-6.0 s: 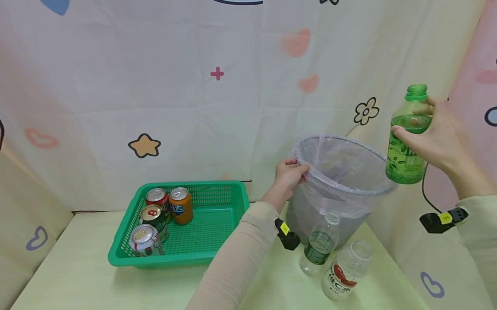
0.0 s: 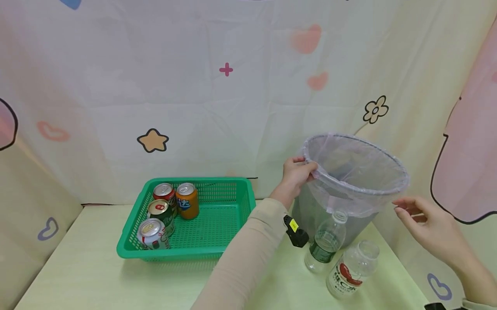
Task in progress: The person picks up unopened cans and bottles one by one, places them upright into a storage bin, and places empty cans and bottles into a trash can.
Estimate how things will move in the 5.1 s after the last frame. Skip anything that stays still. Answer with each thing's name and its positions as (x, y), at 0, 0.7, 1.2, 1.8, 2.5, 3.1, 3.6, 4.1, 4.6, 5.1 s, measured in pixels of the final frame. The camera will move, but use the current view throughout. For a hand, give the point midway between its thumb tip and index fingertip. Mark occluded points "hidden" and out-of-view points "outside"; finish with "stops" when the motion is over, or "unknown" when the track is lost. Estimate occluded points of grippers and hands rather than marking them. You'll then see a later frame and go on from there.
clear wide-mouth bottle with red and white label: (353, 270) (353, 270) (353, 270) (353, 270) (352, 269) (353, 269) (353, 269) (358, 264) (366, 251) (380, 239)
right hand: (386, 204) (382, 227) (375, 238) (368, 247) (358, 250) (352, 252) (352, 251) (357, 247) (363, 236) (374, 224)

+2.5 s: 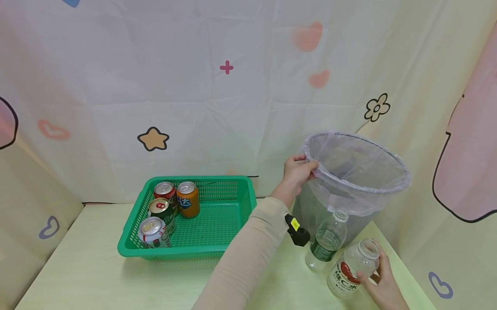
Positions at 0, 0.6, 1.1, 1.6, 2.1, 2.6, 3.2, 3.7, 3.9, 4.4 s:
clear wide-mouth bottle with red and white label: (353, 268) (354, 268) (354, 268) (359, 262) (367, 250) (381, 238) (395, 224) (404, 209) (407, 204) (424, 182)
right hand: (359, 249) (353, 251) (353, 250) (358, 245) (364, 235) (375, 223) (388, 209) (397, 194) (399, 189) (412, 169)

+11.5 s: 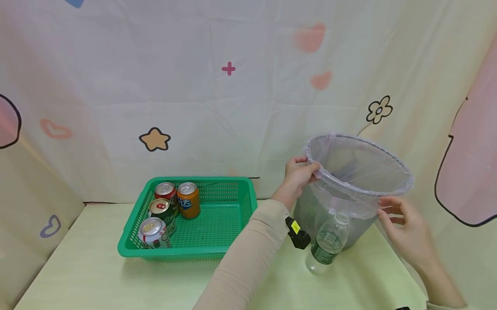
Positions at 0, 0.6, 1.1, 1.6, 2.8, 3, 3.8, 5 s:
clear water bottle with dark green label: (328, 243) (328, 243) (328, 243) (328, 243) (328, 241) (329, 241) (339, 245) (368, 238)
right hand: (371, 204) (362, 217) (347, 224) (336, 226) (326, 225) (326, 225) (336, 226) (363, 219)

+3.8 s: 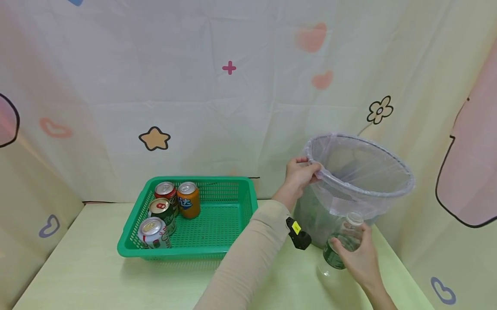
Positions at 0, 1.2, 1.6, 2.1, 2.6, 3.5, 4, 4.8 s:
clear water bottle with dark green label: (340, 245) (370, 238) (384, 228) (391, 221) (397, 213) (414, 192) (418, 176) (427, 150)
right hand: (337, 226) (364, 219) (376, 209) (382, 201) (388, 191) (406, 167) (411, 149) (421, 125)

